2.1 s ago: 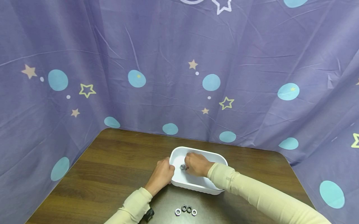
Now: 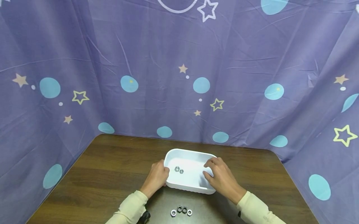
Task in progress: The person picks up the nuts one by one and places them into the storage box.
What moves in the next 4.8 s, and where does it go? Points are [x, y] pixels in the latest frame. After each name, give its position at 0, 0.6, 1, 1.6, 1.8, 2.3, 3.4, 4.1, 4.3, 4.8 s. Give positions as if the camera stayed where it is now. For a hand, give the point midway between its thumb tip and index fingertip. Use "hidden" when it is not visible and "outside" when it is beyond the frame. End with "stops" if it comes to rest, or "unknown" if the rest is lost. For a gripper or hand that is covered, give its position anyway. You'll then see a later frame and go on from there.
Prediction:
left hand: [162, 168] [162, 168] [162, 168] [162, 168] [162, 168] [162, 168] [158, 172] [161, 184] [162, 186] [165, 194]
right hand: [201, 170] [209, 175] [211, 175] [212, 173] [212, 172] [215, 171] stops

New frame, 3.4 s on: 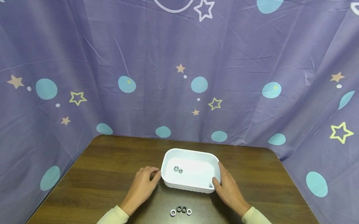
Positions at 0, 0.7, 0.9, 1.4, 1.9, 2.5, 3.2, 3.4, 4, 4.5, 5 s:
silver hex nut: [173, 213] [173, 213] [173, 213] [173, 213] [173, 213] [173, 213] [173, 213] [174, 212] [173, 211] [170, 208] [166, 203]
left hand: [156, 172] [160, 183] [161, 186] [164, 194] [166, 201] [169, 210] [170, 212] [169, 214] [169, 214] [166, 210] [162, 207]

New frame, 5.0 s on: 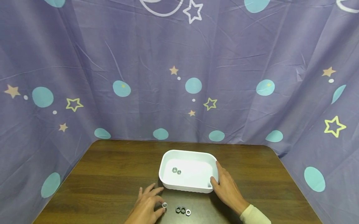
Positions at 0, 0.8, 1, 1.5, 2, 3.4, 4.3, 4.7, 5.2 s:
silver hex nut: [164, 205] [161, 198] [161, 196] [161, 191] [162, 187] [170, 176] [180, 171] [183, 170] [189, 168]
left hand: [160, 209] [157, 202] [157, 200] [156, 195] [157, 191] [165, 178] [175, 173] [178, 170] [183, 169]

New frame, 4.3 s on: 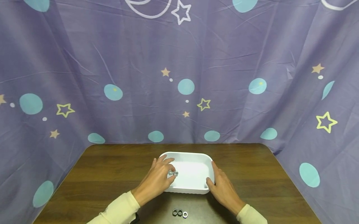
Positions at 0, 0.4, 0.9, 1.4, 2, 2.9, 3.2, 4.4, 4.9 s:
silver hex nut: [174, 174] [178, 172] [183, 170] [187, 170] [192, 169] [194, 171] [195, 171] [198, 174] [199, 177]
left hand: [170, 175] [173, 172] [179, 171] [181, 170] [187, 170] [189, 172] [190, 173] [191, 176] [191, 177]

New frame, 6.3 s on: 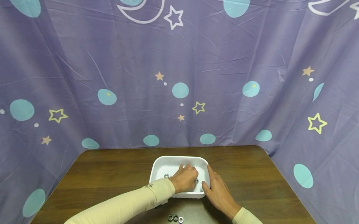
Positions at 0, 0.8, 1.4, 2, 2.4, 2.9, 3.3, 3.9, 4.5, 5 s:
left hand: [189, 182] [186, 180] [182, 176] [180, 177] [180, 178] [177, 185] [173, 186] [169, 191] [166, 200] [164, 204]

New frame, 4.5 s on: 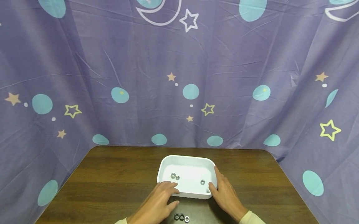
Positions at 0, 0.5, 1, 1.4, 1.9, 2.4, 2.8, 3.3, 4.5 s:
black hex nut: [177, 217] [177, 217] [177, 217] [177, 217] [177, 217] [177, 217] [177, 217] [177, 216] [162, 204]
left hand: [174, 198] [173, 202] [171, 203] [171, 206] [171, 210] [172, 215] [173, 216] [172, 218] [158, 207]

